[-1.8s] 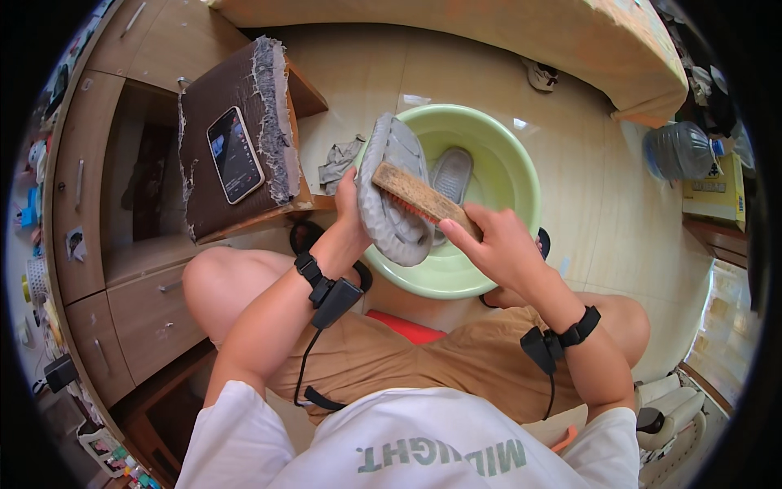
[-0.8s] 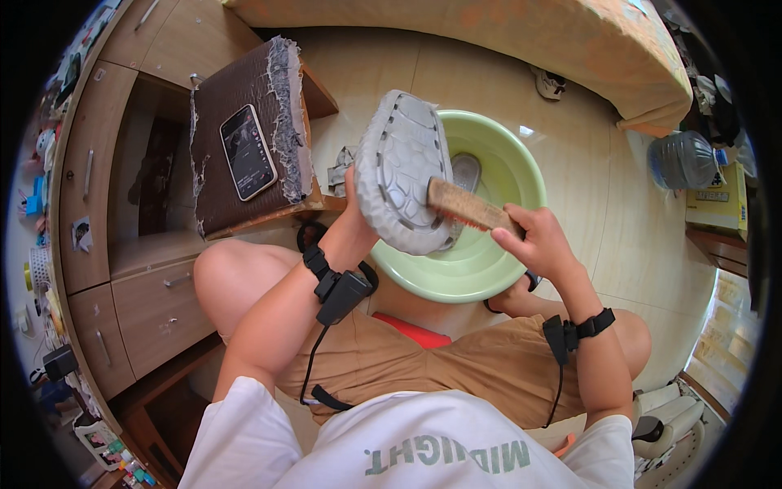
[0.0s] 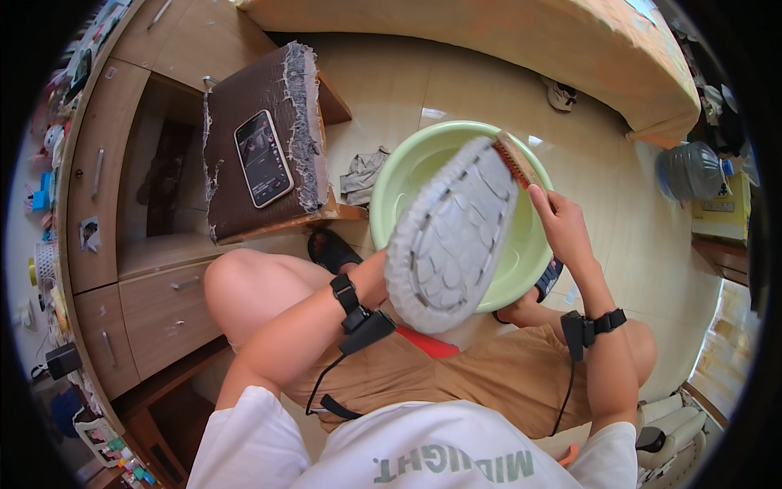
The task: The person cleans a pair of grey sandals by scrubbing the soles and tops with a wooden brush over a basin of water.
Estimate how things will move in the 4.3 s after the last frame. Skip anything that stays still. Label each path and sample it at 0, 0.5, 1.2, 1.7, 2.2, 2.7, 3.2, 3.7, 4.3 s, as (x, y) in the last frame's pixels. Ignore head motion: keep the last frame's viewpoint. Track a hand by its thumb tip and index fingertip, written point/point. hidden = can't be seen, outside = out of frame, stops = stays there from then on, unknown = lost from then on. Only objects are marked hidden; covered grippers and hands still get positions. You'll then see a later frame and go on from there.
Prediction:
grey sandal: (451, 233) (452, 235) (425, 211) (409, 179) (404, 180) (433, 219) (417, 212) (408, 197) (413, 198)
wooden scrub brush: (522, 166) (500, 169) (455, 225) (465, 244) (485, 221) (514, 174) (504, 165) (489, 179) (482, 185)
left hand: (413, 218)/(451, 227) (432, 177)/(467, 190) (388, 179)/(417, 181) (378, 163)/(404, 156) (391, 171)/(420, 165) (403, 208)/(435, 203) (389, 210)/(419, 201) (385, 210)/(412, 195) (402, 210)/(420, 189)
right hand: (531, 188)/(548, 219) (516, 191)/(535, 225) (474, 249)/(495, 263) (483, 267)/(507, 264) (499, 247)/(524, 246) (524, 194)/(541, 222) (514, 191)/(529, 228) (499, 210)/(515, 237) (496, 216)/(511, 246)

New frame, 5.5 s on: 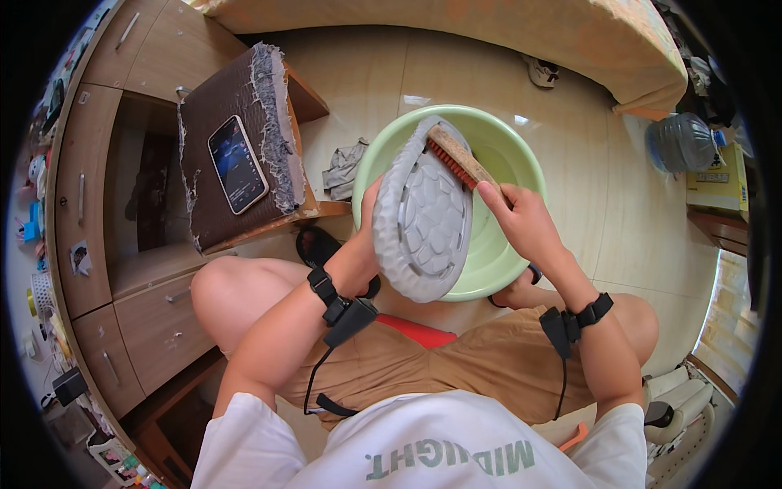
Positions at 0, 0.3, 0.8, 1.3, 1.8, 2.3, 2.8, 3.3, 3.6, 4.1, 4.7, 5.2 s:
grey sandal: (424, 210) (426, 211) (418, 210) (433, 227) (442, 237) (428, 221) (432, 226) stops
wooden scrub brush: (466, 164) (467, 163) (446, 186) (481, 157) (483, 158) (451, 180) (465, 163) (468, 171) (473, 168) (462, 173) (464, 170) (471, 166)
left hand: (404, 185)/(433, 181) (408, 174)/(438, 176) (391, 200)/(418, 202) (419, 178)/(450, 185) (416, 184)/(448, 189) (410, 174)/(445, 177) (409, 171)/(448, 179) (407, 181)/(441, 189) (409, 178)/(443, 189) (406, 180)/(438, 191) (404, 176)/(432, 184) (405, 177)/(433, 185)
right hand: (475, 190)/(502, 219) (478, 190)/(504, 220) (466, 211)/(494, 231) (490, 179)/(510, 212) (490, 177)/(512, 210) (465, 206)/(489, 225) (478, 189)/(505, 213) (478, 194)/(510, 217) (481, 191)/(510, 217) (476, 196)/(506, 222) (476, 193)/(504, 222) (482, 191)/(509, 218)

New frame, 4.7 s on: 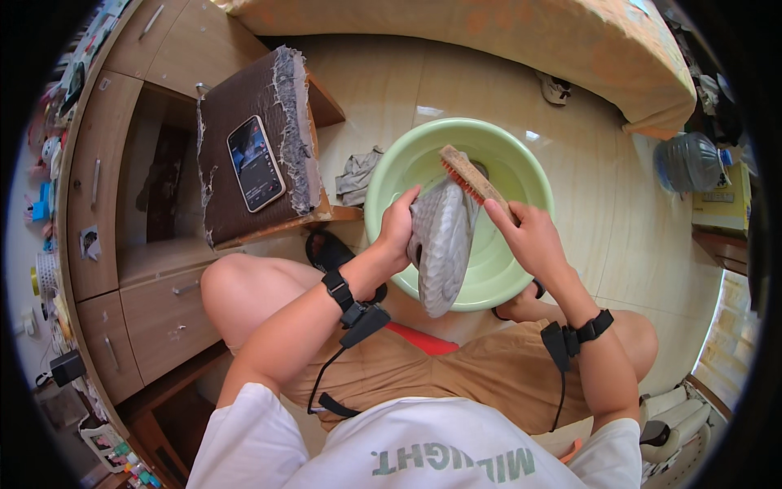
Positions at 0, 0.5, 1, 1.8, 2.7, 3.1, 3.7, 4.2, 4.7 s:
right hand: (487, 206)/(512, 235) (493, 204)/(517, 232) (488, 211)/(512, 235) (490, 210)/(515, 233) (488, 214)/(513, 233) (489, 212)/(513, 231) (493, 212)/(517, 232) (493, 210)/(519, 227) (500, 203)/(526, 221)

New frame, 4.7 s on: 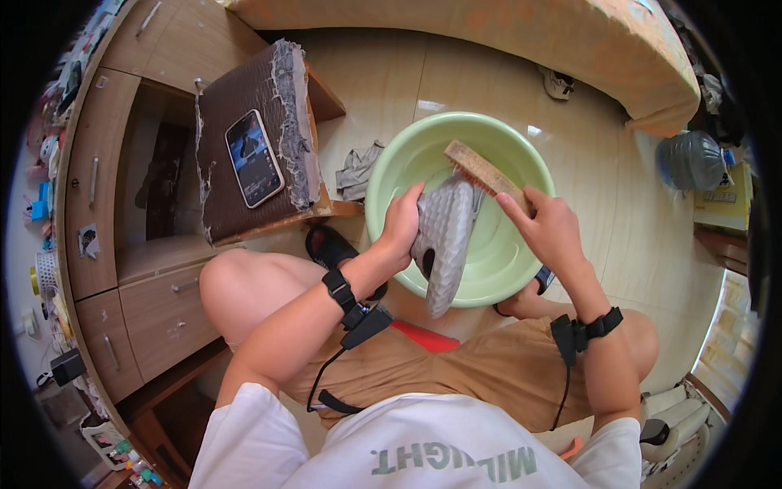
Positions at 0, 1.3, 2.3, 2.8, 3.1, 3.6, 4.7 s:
grey sandal: (445, 237) (438, 192) (444, 224) stops
wooden scrub brush: (487, 176) (514, 158) (461, 182) (461, 185) (464, 184) stops
left hand: (421, 181)/(441, 191) (392, 177)/(418, 171) (402, 185)/(436, 187) (405, 184)/(439, 190) stops
right hand: (501, 197)/(528, 216) (516, 176)/(542, 201) (487, 212)/(497, 229) (488, 217)/(500, 232) (488, 215)/(503, 232) stops

